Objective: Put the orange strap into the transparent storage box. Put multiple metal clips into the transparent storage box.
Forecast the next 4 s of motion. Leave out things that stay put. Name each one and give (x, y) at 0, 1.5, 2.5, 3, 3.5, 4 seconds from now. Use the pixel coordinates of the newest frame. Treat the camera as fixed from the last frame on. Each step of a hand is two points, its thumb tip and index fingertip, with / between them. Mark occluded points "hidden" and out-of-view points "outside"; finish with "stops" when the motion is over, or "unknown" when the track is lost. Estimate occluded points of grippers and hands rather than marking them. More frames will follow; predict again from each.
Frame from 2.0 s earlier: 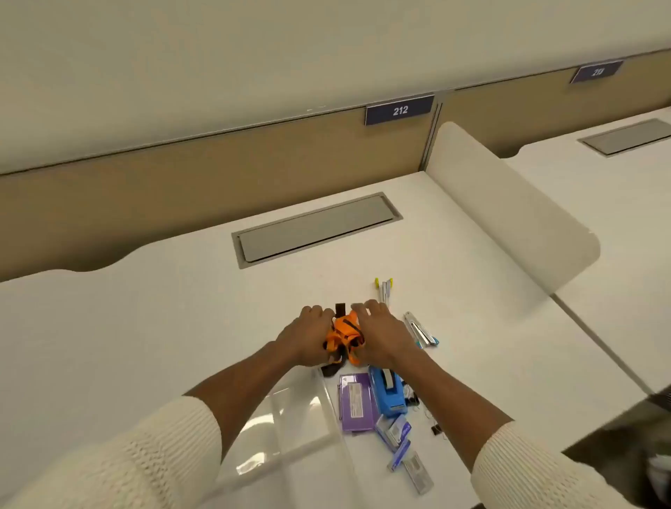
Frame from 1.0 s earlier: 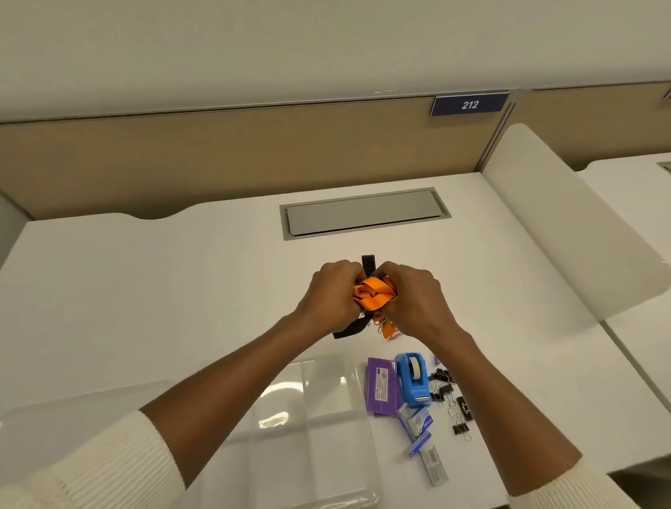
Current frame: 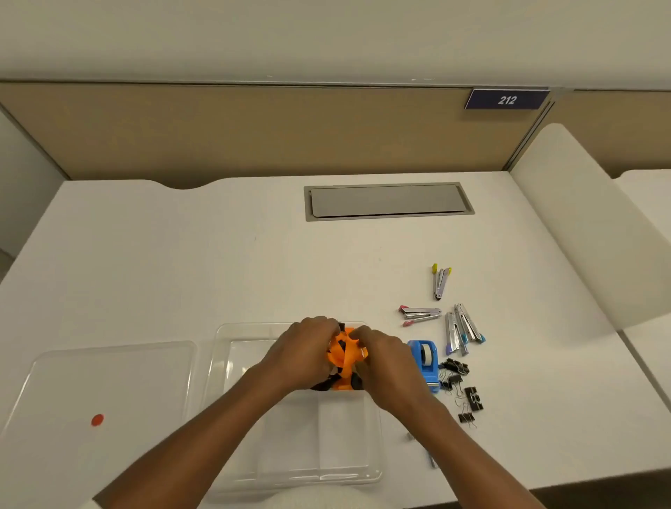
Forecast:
pink-tipped metal stapler: (420, 315) (420, 315) (437, 311) (440, 298) hidden hidden
yellow-tipped metal stapler: (440, 281) (440, 281) (440, 281) (440, 281) (449, 270) (438, 264)
purple and blue metal staplers: (461, 329) (461, 329) (457, 325) (459, 324) (476, 333) (464, 337)
left hand: (336, 364)/(338, 342) (343, 367)/(342, 364) (429, 318)/(420, 303) (433, 302)/(426, 293) (448, 279)/(434, 262) (440, 274)/(428, 264)
right hand: (352, 358)/(351, 331) (362, 377)/(352, 363) (443, 329)/(479, 313) (451, 325)/(473, 321) (480, 319)/(484, 321) (460, 325)/(472, 322)

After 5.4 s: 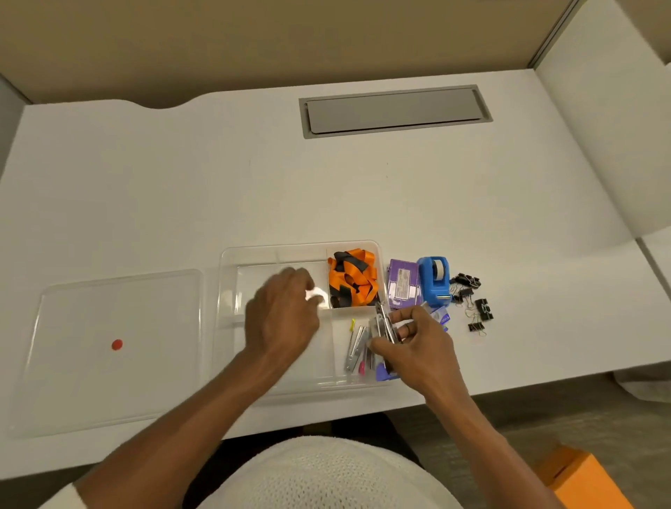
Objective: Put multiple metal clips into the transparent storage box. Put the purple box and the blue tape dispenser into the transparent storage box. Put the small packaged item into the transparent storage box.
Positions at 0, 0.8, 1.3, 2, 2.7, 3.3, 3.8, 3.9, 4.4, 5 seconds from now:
purple and blue metal staplers: (385, 336) (363, 349) (351, 357) stops
purple box: (403, 283) (403, 283) (403, 283) (416, 298) (365, 237) (248, 290) (263, 290) (263, 288) (260, 288) (257, 287)
blue tape dispenser: (434, 280) (434, 280) (435, 277) (434, 274) (426, 234) (300, 278) (298, 277) (299, 277) (308, 283) (308, 283)
left hand: (319, 296)/(311, 291) (276, 270)/(267, 264) (313, 264)/(296, 237) (411, 315)/(414, 269) (372, 276)/(355, 204) (249, 323)/(256, 260) (257, 321)/(266, 267) (261, 320)/(266, 268) (288, 297)/(276, 268) (411, 319)/(441, 295)
right hand: (372, 336)/(391, 320) (337, 344)/(358, 325) (432, 286)/(454, 271) (425, 271)/(447, 253) (426, 227)/(450, 209) (289, 277)/(307, 252) (289, 284)/(306, 256) (290, 282)/(307, 257) (315, 282)/(332, 263) (423, 329)/(469, 335)

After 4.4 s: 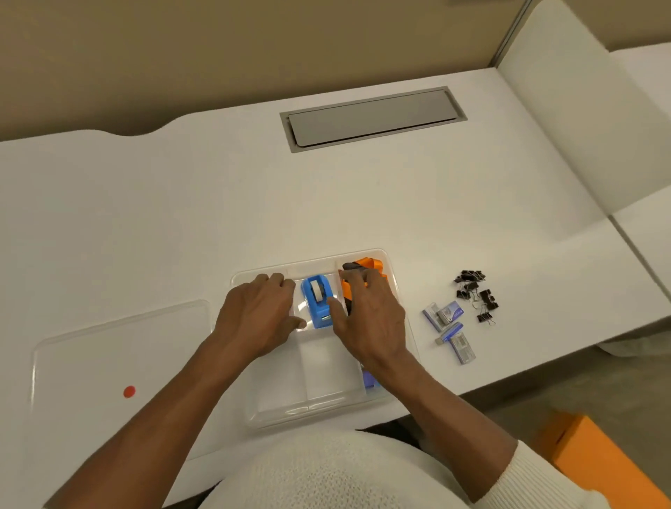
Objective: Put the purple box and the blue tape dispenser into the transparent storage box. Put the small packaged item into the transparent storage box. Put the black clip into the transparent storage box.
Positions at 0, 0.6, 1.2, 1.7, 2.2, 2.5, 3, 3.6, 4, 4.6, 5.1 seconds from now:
small blue and white staple packs: (443, 315) (455, 315) (448, 318) (442, 320) (331, 356) (326, 367) hidden hidden hidden hidden (326, 363)
small grey and blue staple packs: (457, 343) (460, 336) (457, 338) (452, 330) (375, 325) (346, 346) (348, 351) stops
bunch of black binder clips: (469, 282) (469, 282) (469, 282) (469, 282) (469, 282) (469, 282) (469, 282) (469, 282) (476, 279) (469, 275) (380, 262)
bunch of black binder clips: (488, 304) (488, 304) (488, 304) (488, 304) (488, 304) (488, 304) (488, 304) (488, 304) (498, 302) (498, 298) (442, 280)
left hand: (307, 316)/(290, 288) (429, 320)/(453, 293) (437, 317)/(457, 306) (432, 315)/(448, 303) (348, 377)/(338, 340) (343, 375)/(325, 347) (367, 356)/(353, 345) (459, 308)/(466, 267) (471, 305)/(481, 283) (475, 281)/(479, 281) (405, 264)/(406, 259)
right hand: (334, 297)/(347, 276) (441, 328)/(481, 327) (446, 340)/(471, 331) (447, 334)/(465, 326) (368, 335)/(380, 315) (334, 358)/(344, 325) (382, 344)/(383, 338) (466, 316)/(506, 288) (482, 306)/(495, 291) (480, 300)/(496, 288) (427, 286)/(439, 265)

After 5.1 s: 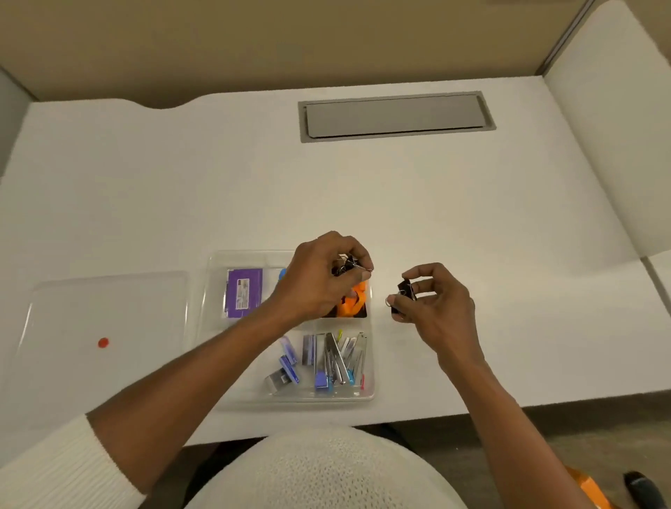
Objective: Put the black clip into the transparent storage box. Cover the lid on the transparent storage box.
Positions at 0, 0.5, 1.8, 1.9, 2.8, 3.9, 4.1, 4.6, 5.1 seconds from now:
bunch of black binder clips: (347, 264) (226, 358) (242, 377) stops
bunch of black binder clips: (404, 294) (251, 334) (240, 355) (241, 354) (250, 359) stops
clear lid with red dot: (103, 342) (103, 342) (103, 342) (103, 342) (101, 344) (140, 314) (209, 312) (294, 322) (291, 320)
left hand: (369, 270)/(370, 265) (219, 358)/(227, 348) (200, 332)/(190, 341) (200, 333)/(192, 341) (61, 334)/(20, 338) (69, 304)/(46, 314) (135, 306)/(108, 303) (233, 327)/(200, 312) (236, 325)/(194, 303)
right hand: (394, 298)/(410, 278) (230, 346)/(236, 321) (228, 375)/(209, 354) (228, 377)/(209, 354) (122, 358)/(154, 309) (129, 333)/(180, 279) (221, 332)/(261, 286) (318, 340)/(351, 306) (312, 330)/(349, 284)

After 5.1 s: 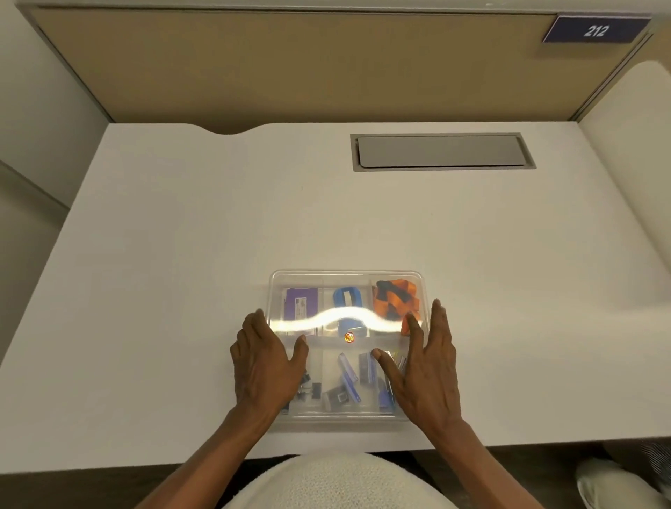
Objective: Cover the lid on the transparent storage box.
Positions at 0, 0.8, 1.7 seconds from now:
left hand: (301, 339)/(261, 315) (318, 341)/(277, 295) (330, 315)/(286, 266)

